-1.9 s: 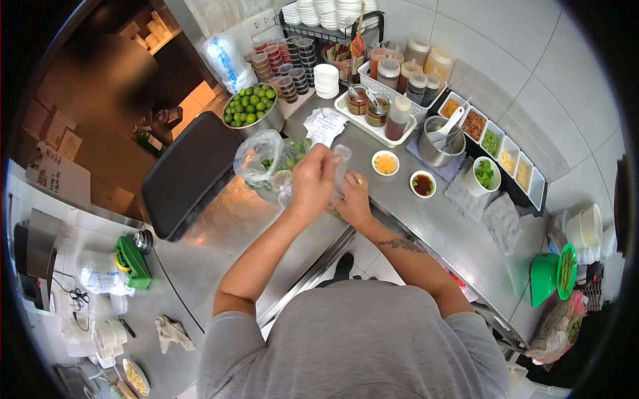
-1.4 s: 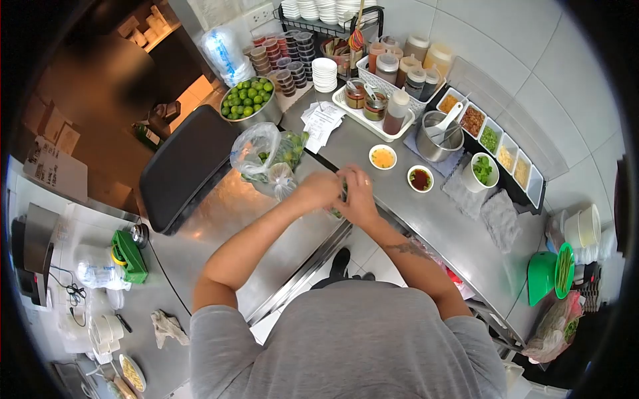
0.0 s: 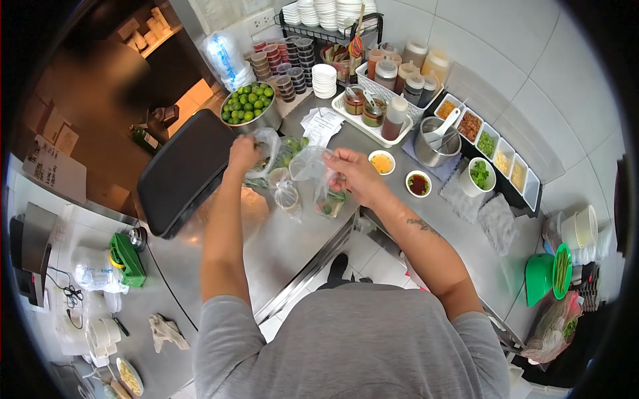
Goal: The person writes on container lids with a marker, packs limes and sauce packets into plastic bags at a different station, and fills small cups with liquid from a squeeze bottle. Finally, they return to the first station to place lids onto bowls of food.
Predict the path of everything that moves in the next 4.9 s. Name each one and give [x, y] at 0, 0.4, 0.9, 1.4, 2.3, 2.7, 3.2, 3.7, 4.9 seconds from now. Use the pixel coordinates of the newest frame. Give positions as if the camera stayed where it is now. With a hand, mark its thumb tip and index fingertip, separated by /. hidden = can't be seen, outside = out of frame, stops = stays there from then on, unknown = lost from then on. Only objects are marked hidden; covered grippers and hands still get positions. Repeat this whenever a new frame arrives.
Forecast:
small clear bag of limes and packets: [326, 190] [331, 191] [336, 191] [364, 171] [365, 203] [377, 214] [383, 249] [363, 251] [280, 242]
small green lime: hidden [316, 146] [332, 164] hidden hidden hidden hidden hidden hidden
left hand: [255, 146]/[254, 139] [317, 154]/[314, 137] [336, 169]/[331, 155] [372, 171]/[367, 171] [391, 224]/[387, 233] [385, 258]/[380, 267] [389, 216]/[384, 229] [358, 233]/[359, 236] [266, 234]/[263, 230]
right hand: [326, 155]/[331, 168] [332, 146]/[333, 162] [347, 145]/[348, 163] [327, 201]/[331, 180] [378, 216]/[368, 225] [391, 231]/[393, 224] [404, 244]/[400, 239] [373, 237]/[369, 228] [273, 231]/[271, 233]

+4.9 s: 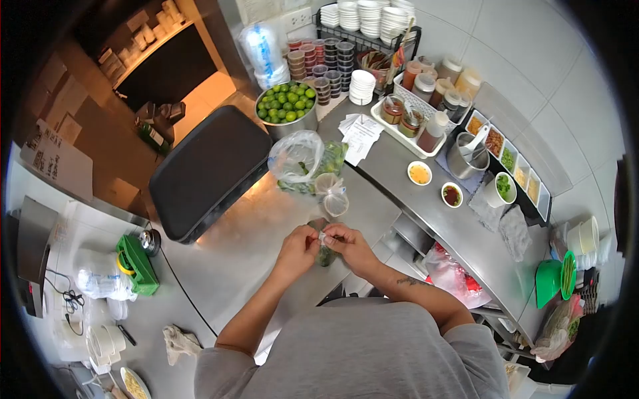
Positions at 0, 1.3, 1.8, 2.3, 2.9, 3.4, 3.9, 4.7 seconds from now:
small clear bag of limes and packets: [324, 250] [318, 243] [318, 243] [318, 243] [318, 243] [300, 234] [445, 243] [485, 244]
large open plastic bag of limes: [302, 161] [301, 161] [282, 98] stops
tied clear bag of sauce cups: [332, 196] [332, 196] [332, 196] [332, 196] [332, 196] [325, 196] [473, 240] [501, 258]
left hand: [317, 243]/[314, 239] [291, 160]/[280, 162] [245, 108]/[247, 99] [256, 91]/[251, 82] [255, 110]/[252, 101] [306, 249]/[295, 224] [448, 258]/[455, 231] unknown
right hand: [326, 240]/[323, 241] [312, 150]/[323, 145] [317, 77]/[306, 78] [295, 82]/[299, 68] [306, 79]/[301, 73] [327, 209]/[328, 189] [474, 254]/[486, 242] [611, 157]/[609, 155]

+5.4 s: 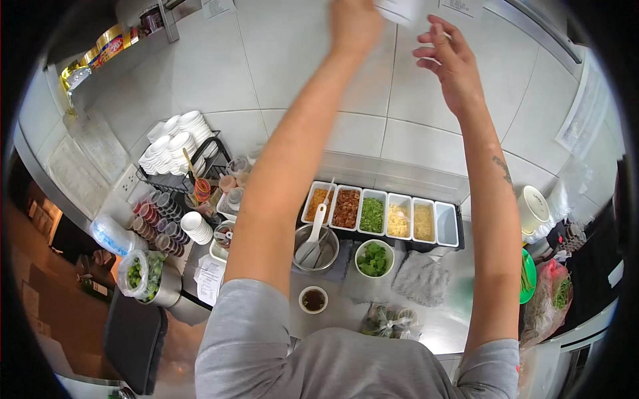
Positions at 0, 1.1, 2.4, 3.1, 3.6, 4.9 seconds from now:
white cup of yellow minced condiment: [263, 314] [263, 314] [263, 314] [273, 299] [230, 288] [212, 280]
white cup of dark sauce: [313, 300] [313, 300] [313, 300] [308, 300] [269, 301] [234, 287]
left hand: outside [202, 124]/[201, 141] [251, 393]/[239, 379] [282, 306]/[268, 288] [239, 296]/[227, 279] [175, 140]/[172, 139]
right hand: [435, 27]/[427, 22] [383, 129]/[394, 133] [300, 375]/[305, 351] [302, 316]/[310, 287] [268, 312]/[266, 288] [267, 345]/[259, 324]

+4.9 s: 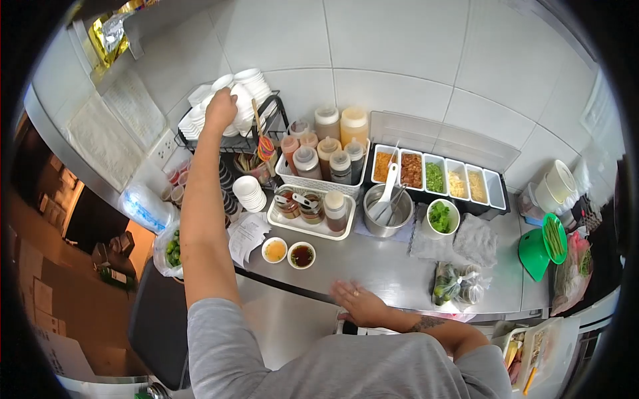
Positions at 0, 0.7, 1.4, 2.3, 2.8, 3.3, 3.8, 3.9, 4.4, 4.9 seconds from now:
small round white sauce dish: hidden [354, 247] [334, 253] stops
rectangular white sauce dish: hidden hidden hidden hidden [274, 282] [282, 272] stops
large squeeze bottle of brown sauce: [326, 122] [326, 122] [326, 122] [326, 122] [323, 121] [316, 99] [244, 229] [247, 255] [225, 291] [221, 296]
left hand: [234, 95]/[229, 94] [351, 266]/[349, 258] [330, 274]/[332, 263] [173, 117]/[172, 119] [269, 295]/[267, 289] [286, 296]/[284, 288] [269, 272]/[229, 213] [260, 298]/[234, 247] [234, 302]/[236, 275] [228, 307]/[231, 283]
right hand: [339, 315]/[332, 293] [367, 234]/[342, 240] [375, 253]/[374, 247] [329, 114]/[340, 98] [310, 126]/[333, 111] [302, 84]/[330, 56] [231, 239]/[246, 180] [252, 265]/[263, 225] [351, 273]/[352, 253] [349, 270]/[349, 250]

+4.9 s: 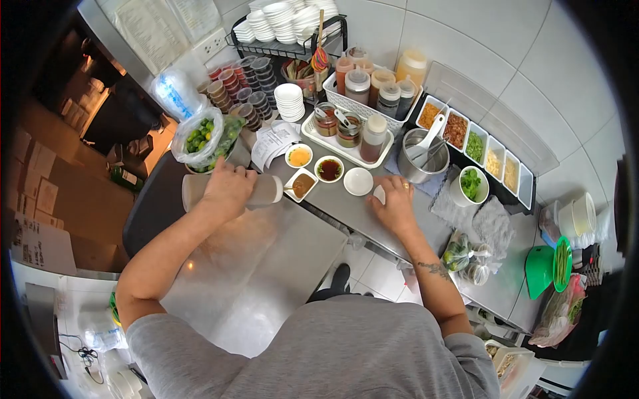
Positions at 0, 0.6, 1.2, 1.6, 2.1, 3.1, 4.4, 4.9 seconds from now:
large squeeze bottle of brown sauce: [232, 191] [255, 181] [381, 35] [392, 57] stops
large squeeze bottle of orange sauce: [411, 67] [411, 67] [415, 68] [461, 43] [517, 161] [408, 232] [312, 228] [305, 226]
left hand: [236, 202]/[247, 177] [257, 204]/[253, 168] [397, 34]/[366, 13] [406, 60]/[388, 32] [478, 204]/[484, 112] [413, 243]/[407, 196] [331, 222]/[324, 212] [325, 217]/[324, 212]
right hand: [371, 199]/[378, 178] [414, 121]/[420, 109] [407, 63]/[431, 58] [452, 19]/[483, 1] [491, 175]/[552, 116] [412, 196]/[432, 163] [359, 206]/[372, 168] [363, 200]/[376, 169]

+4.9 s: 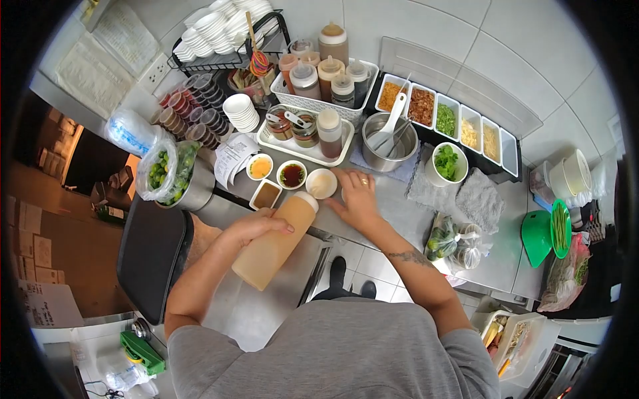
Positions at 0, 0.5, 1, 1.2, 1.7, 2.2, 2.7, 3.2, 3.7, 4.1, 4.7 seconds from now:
large squeeze bottle of orange sauce: [274, 241] [277, 243] [281, 246] [286, 245] [301, 246] [299, 245] [299, 246] [300, 248] [304, 249] [316, 195] [360, 44]
left hand: [290, 230]/[291, 222] [292, 234]/[295, 226] [298, 236]/[299, 227] [301, 240]/[299, 223] [320, 245]/[312, 225] [319, 235]/[319, 226] [321, 239]/[320, 228] [321, 242]/[322, 233] [324, 249]/[322, 231] [330, 217]/[323, 160] [377, 42]/[345, 21]
right hand: [330, 202]/[336, 168] [350, 213]/[356, 175] [350, 215]/[360, 171] [349, 210]/[364, 169] [347, 211]/[365, 168] [349, 211]/[367, 168] [404, 203]/[423, 184] [404, 202]/[422, 187] [405, 201]/[416, 185] stops

